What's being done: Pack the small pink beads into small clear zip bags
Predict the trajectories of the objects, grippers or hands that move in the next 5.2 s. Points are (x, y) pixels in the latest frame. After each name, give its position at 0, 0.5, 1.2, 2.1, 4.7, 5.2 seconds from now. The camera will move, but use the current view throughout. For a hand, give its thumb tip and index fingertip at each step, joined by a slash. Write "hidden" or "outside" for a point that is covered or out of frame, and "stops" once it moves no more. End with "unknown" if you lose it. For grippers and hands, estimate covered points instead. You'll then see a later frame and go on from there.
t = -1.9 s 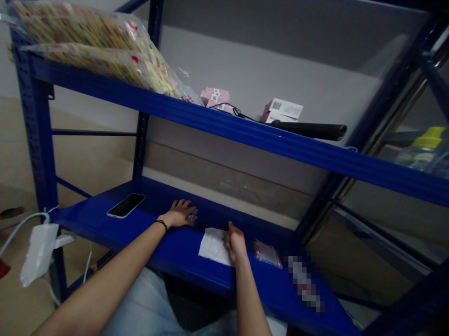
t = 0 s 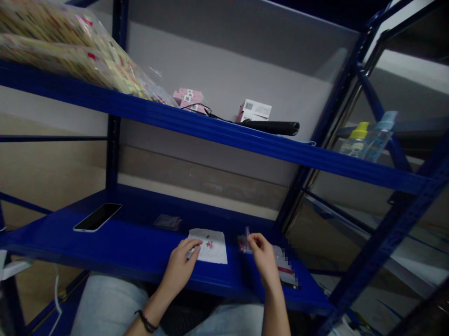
small clear zip bag: (247, 238) (196, 252) (194, 257) (189, 284) hidden hidden
left hand: (200, 246)/(204, 243) (196, 249)/(202, 249) (193, 255)/(196, 265) (194, 310)/(202, 267) unknown
right hand: (248, 236)/(247, 240) (202, 251)/(198, 246) (197, 257)/(193, 254) (193, 289)/(189, 285) (236, 223)/(234, 224) (257, 246)/(259, 249)

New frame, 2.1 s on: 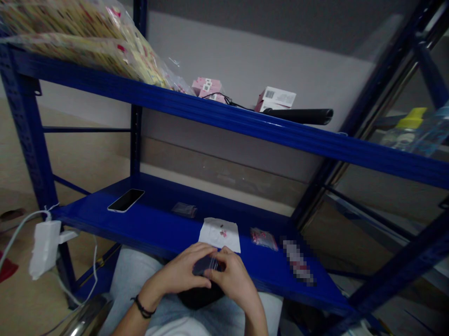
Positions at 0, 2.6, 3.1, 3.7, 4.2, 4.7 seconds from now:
right hand: (209, 271)/(206, 267) (250, 216)/(248, 217) (271, 240)/(273, 244) (278, 241)/(277, 243) (218, 238)/(214, 239) (216, 238)/(208, 235)

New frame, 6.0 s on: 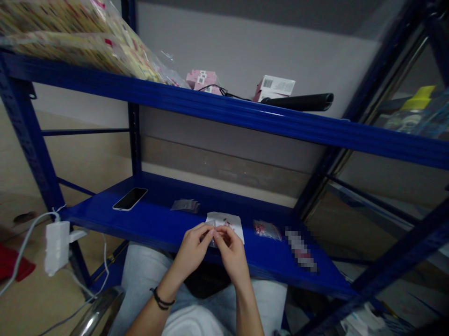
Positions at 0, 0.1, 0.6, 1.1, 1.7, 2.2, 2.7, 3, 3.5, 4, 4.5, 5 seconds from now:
small clear zip bag: (213, 236) (214, 237) (214, 239) (213, 249) (207, 234) (207, 240) (194, 219) (182, 198) (189, 203) hidden hidden hidden
left hand: (216, 230)/(220, 235) (215, 231)/(218, 238) (213, 235)/(212, 244) (212, 242)/(211, 248) (208, 238)/(218, 237) (204, 227)/(203, 220) (190, 212)/(189, 213) (178, 197)/(175, 193) (183, 206)/(189, 201) (191, 213)/(194, 206) (193, 222)/(196, 217) (192, 221)/(194, 217)
right hand: (216, 233)/(213, 231) (215, 233)/(212, 234) (218, 236)/(217, 237) (216, 244)/(211, 250) (215, 240)/(214, 227) (220, 237)/(214, 234) (237, 216)/(235, 222) (233, 205)/(234, 214) (224, 214)/(225, 217) (249, 209)/(248, 212) (283, 233)/(281, 233) (283, 230)/(281, 231)

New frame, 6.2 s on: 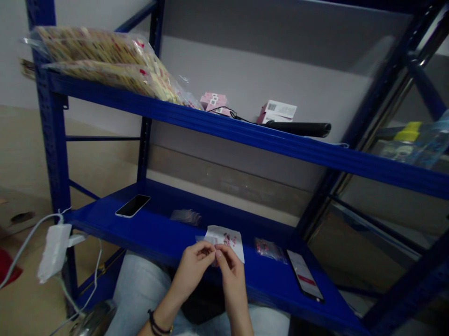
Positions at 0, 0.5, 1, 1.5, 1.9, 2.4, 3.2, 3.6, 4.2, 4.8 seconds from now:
small clear zip bag: (208, 244) (216, 252) (214, 254) (214, 258) (208, 268) (207, 249) (204, 240) (186, 209) (187, 214) hidden
left hand: (219, 252)/(218, 254) (216, 250)/(219, 255) (216, 248)/(217, 254) (210, 253)/(210, 261) (210, 254)/(208, 260) (207, 254)/(214, 255) (195, 228)/(196, 226) (182, 205)/(181, 204) (184, 218)/(189, 214) (194, 237)/(196, 236)
right hand: (218, 252)/(215, 248) (217, 250)/(214, 252) (215, 251)/(211, 255) (222, 254)/(220, 259) (219, 261)/(213, 270) (211, 255)/(212, 243) (228, 245)/(225, 247) (231, 219)/(232, 227) (225, 227)/(225, 231) (282, 251)/(283, 253)

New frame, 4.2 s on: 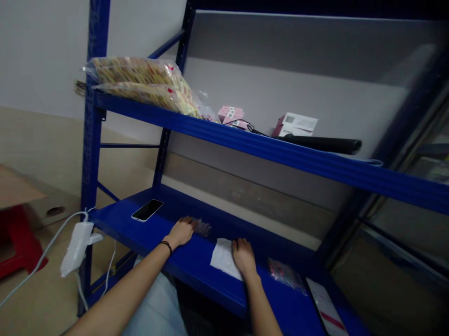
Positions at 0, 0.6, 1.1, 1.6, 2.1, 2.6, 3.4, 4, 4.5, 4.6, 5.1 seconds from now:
small clear zip bag: hidden hidden (290, 270) (229, 258) (229, 267) (229, 270) (216, 290) (214, 266) (216, 275) (218, 275) (194, 220)
left hand: (194, 228)/(199, 224) (203, 249)/(205, 248) (208, 248)/(210, 247) (232, 262)/(234, 261) (231, 269)/(233, 268) (231, 269)/(232, 271) (218, 269)/(217, 281) (209, 256)/(218, 258) (215, 259)/(215, 249) (215, 255)/(217, 251) (188, 214)/(185, 210)
right hand: (236, 242)/(235, 246) (300, 279)/(301, 280) (299, 272)/(296, 273) (231, 268)/(227, 263) (232, 268)/(230, 264) (230, 268)/(226, 268) (229, 282)/(220, 288) (220, 275)/(220, 263) (228, 275)/(220, 270) (228, 273)/(222, 273) (252, 236)/(253, 246)

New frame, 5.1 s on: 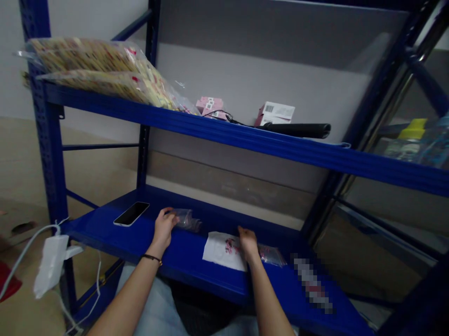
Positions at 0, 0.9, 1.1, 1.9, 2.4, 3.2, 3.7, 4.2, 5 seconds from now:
small clear zip bag: hidden hidden hidden hidden (276, 253) (219, 256) (216, 263) (216, 269) (205, 262)
left hand: (176, 212)/(173, 208) (213, 252)/(218, 253) (214, 255)/(217, 258) (212, 252)/(215, 254) (210, 251)/(214, 251) (222, 259)/(222, 256) (214, 257)/(215, 270) (211, 262)/(210, 271) (201, 263)/(212, 262)
right hand: (241, 226)/(243, 235) (251, 231)/(250, 234) (278, 247)/(278, 249) (280, 255)/(280, 256) (288, 253)/(284, 253) (221, 258)/(215, 256) (220, 261)/(218, 270) (220, 265)/(218, 266) (210, 270)/(211, 255)

